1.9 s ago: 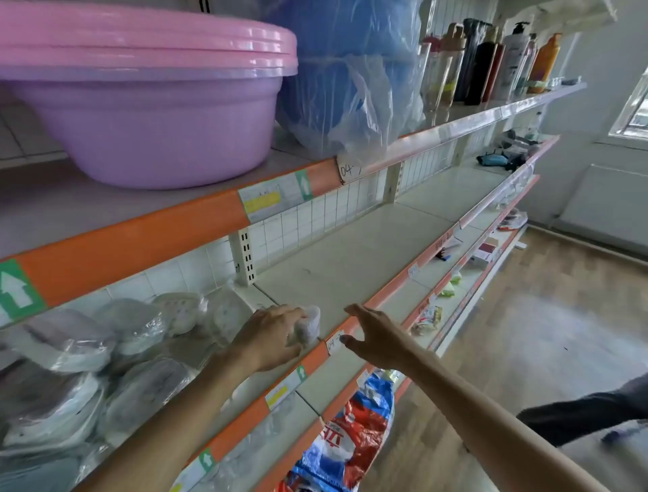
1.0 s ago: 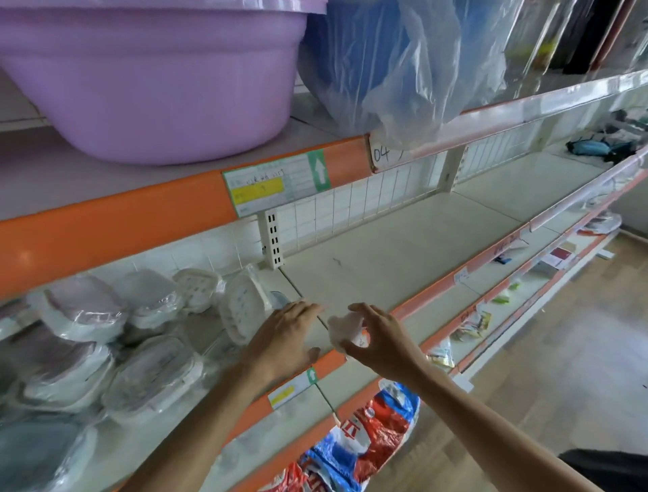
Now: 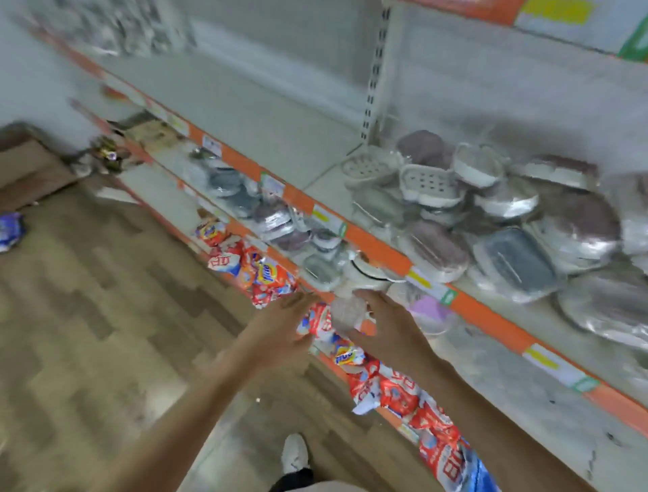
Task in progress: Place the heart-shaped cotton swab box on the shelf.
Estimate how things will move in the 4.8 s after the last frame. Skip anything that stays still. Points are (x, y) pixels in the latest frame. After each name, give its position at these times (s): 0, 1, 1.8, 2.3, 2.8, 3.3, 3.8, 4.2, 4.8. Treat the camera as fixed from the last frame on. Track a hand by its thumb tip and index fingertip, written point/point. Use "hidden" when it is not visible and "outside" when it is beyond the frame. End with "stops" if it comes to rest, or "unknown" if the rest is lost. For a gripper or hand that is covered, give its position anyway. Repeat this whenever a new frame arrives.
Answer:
heart-shaped cotton swab box: (347, 313) (146, 205) (70, 134) (69, 97) (80, 50) (126, 42) (160, 37) (174, 42) (173, 41)
left hand: (312, 334)/(319, 297) (122, 225)/(117, 207) (32, 139)/(36, 123) (41, 94)/(50, 79) (65, 47)/(77, 31) (111, 39)/(125, 25) (143, 35)/(155, 24) (149, 37)/(161, 26) (139, 33)/(152, 20)
right hand: (342, 327)/(352, 291) (130, 203)/(145, 196) (53, 132)/(68, 122) (55, 92)/(71, 84) (64, 43)/(87, 39) (112, 37)/(132, 33) (149, 36)/(168, 32) (162, 37)/(179, 35) (150, 40)/(168, 30)

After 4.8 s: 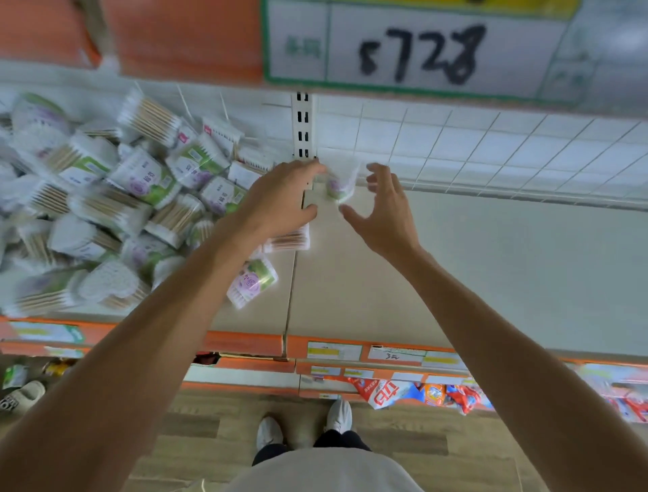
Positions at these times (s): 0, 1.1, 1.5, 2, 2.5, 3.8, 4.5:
heart-shaped cotton swab box: (252, 281) (252, 281) (247, 294) (280, 307) (278, 305) (315, 308) (376, 314)
heart-shaped cotton swab box: (177, 297) (177, 297) (177, 304) (190, 298) (202, 293) (267, 299) (300, 304)
left hand: (313, 205)/(324, 166) (156, 331)/(151, 277) (152, 339)/(149, 293) (200, 321)/(179, 295) (197, 321)/(193, 290) (266, 334)/(275, 296) (310, 339)/(304, 293)
right hand: (341, 209)/(368, 171) (235, 312)/(246, 269) (226, 323)/(249, 281) (258, 335)/(286, 292) (257, 328)/(285, 286) (316, 321)/(334, 303) (365, 330)/(385, 296)

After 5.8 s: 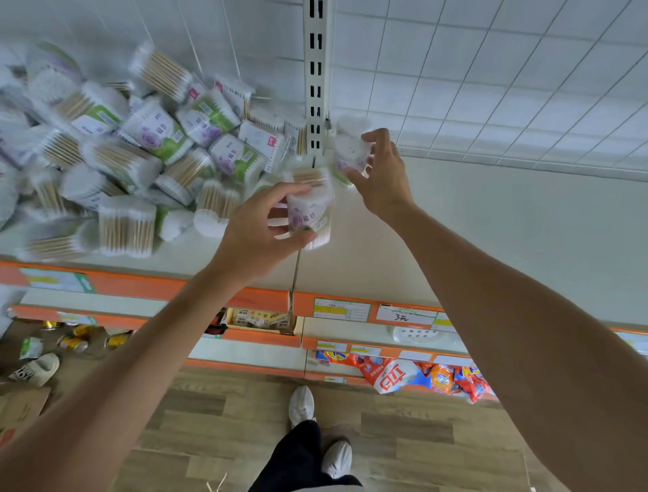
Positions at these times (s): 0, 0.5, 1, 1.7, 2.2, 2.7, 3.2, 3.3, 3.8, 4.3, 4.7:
heart-shaped cotton swab box: (309, 210) (314, 213) (336, 207) (353, 193) (347, 175) stops
heart-shaped cotton swab box: (265, 186) (265, 186) (265, 186) hidden hidden hidden (276, 210) (276, 211) (277, 222) (259, 262) (322, 265)
heart-shaped cotton swab box: (309, 177) (309, 177) (309, 177) (309, 187) (305, 181) (304, 184) (301, 174) (302, 168) (316, 202) (332, 241) (398, 255)
left hand: (313, 233)/(310, 192) (317, 234)/(314, 191) (346, 228)/(335, 184) (310, 204)/(308, 158) (312, 198)/(312, 157) (303, 204)/(306, 161) (266, 232)/(263, 184) (270, 236)/(261, 192) (271, 246)/(260, 189) (259, 304)/(239, 228) (325, 310)/(327, 238)
right hand: (342, 169)/(363, 144) (340, 174)/(366, 136) (333, 217)/(358, 183) (342, 204)/(371, 178) (336, 189)/(364, 163) (337, 191)/(368, 162) (309, 228)/(301, 188) (308, 217)/(284, 180) (306, 195)/(280, 170) (325, 273)/(329, 218) (387, 288)/(406, 231)

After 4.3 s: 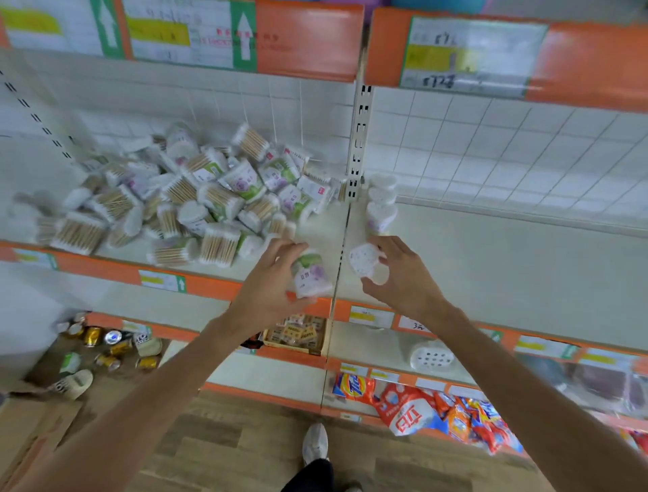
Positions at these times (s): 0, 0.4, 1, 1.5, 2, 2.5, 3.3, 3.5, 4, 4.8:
heart-shaped cotton swab box: (310, 275) (364, 283) (408, 283) (404, 273) (417, 268) (401, 259) (377, 253) (385, 246) (378, 236) (380, 231)
heart-shaped cotton swab box: (367, 262) (420, 275) (467, 281) (465, 280) (481, 273) stops
left hand: (316, 300)/(306, 245) (364, 308)/(368, 254) (409, 305)/(404, 253) (405, 295)/(400, 248) (416, 295)/(418, 241) (396, 283)/(391, 240) (364, 262)/(373, 224) (343, 255)/(352, 227) (341, 260)/(350, 234) (338, 285)/(347, 261)
right hand: (363, 282)/(367, 243) (409, 296)/(424, 255) (452, 297)/(472, 264) (445, 288)/(474, 263) (467, 295)/(499, 248) (398, 288)/(419, 239) (375, 276)/(389, 250) (377, 267)/(399, 250) (370, 249)/(390, 240) (422, 272)/(444, 243)

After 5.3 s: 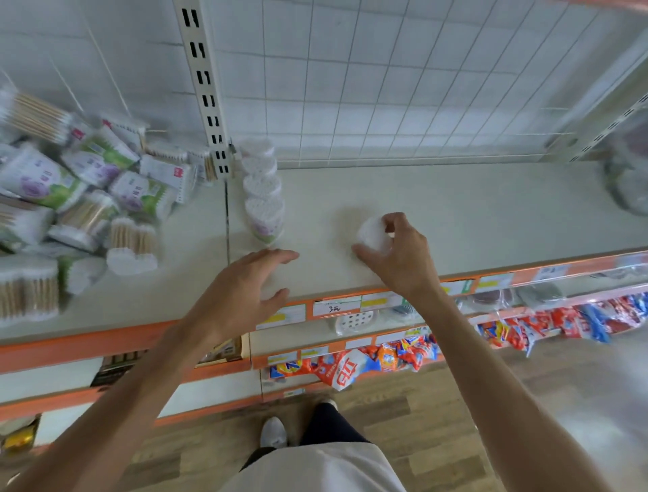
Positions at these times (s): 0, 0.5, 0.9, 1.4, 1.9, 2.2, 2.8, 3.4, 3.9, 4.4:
heart-shaped cotton swab box: (375, 235) (274, 250) (271, 243) (270, 235) stops
heart-shaped cotton swab box: (25, 289) (25, 289) (25, 289) (25, 289) (25, 289) (25, 289) (25, 289) (5, 281) (19, 289) (14, 301)
left hand: (286, 290)/(296, 254) (272, 280)/(263, 250) (245, 282)/(234, 232) (217, 282)/(215, 237) (218, 290)/(212, 241) (134, 345)/(129, 286) outside outside outside outside
right hand: (354, 246)/(379, 225) (269, 272)/(287, 234) (258, 260)/(284, 228) (255, 251)/(283, 225) (257, 274)/(285, 202) (183, 305)/(193, 235) outside outside outside outside

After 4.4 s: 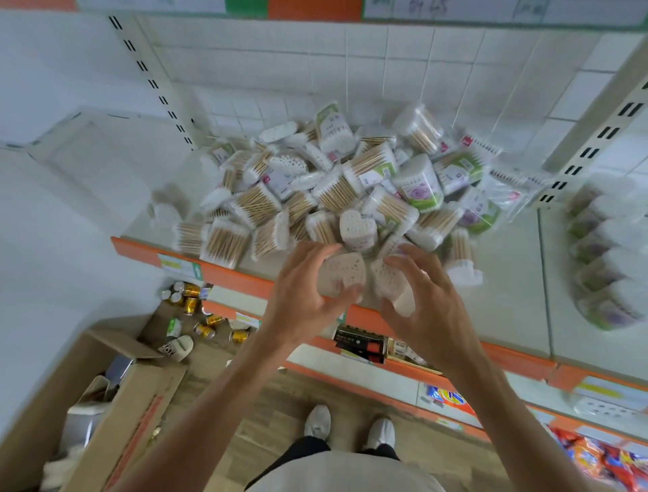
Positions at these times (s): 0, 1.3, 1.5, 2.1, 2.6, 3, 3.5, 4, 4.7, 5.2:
heart-shaped cotton swab box: (341, 275) outside outside outside outside outside outside outside outside hidden
heart-shaped cotton swab box: (393, 283) outside outside outside outside outside outside outside outside outside
left hand: (359, 286)/(341, 246) (645, 434)/outside outside outside outside outside outside (615, 359)/(617, 311) outside outside
right hand: (379, 300)/(387, 262) outside outside outside outside outside outside outside outside outside

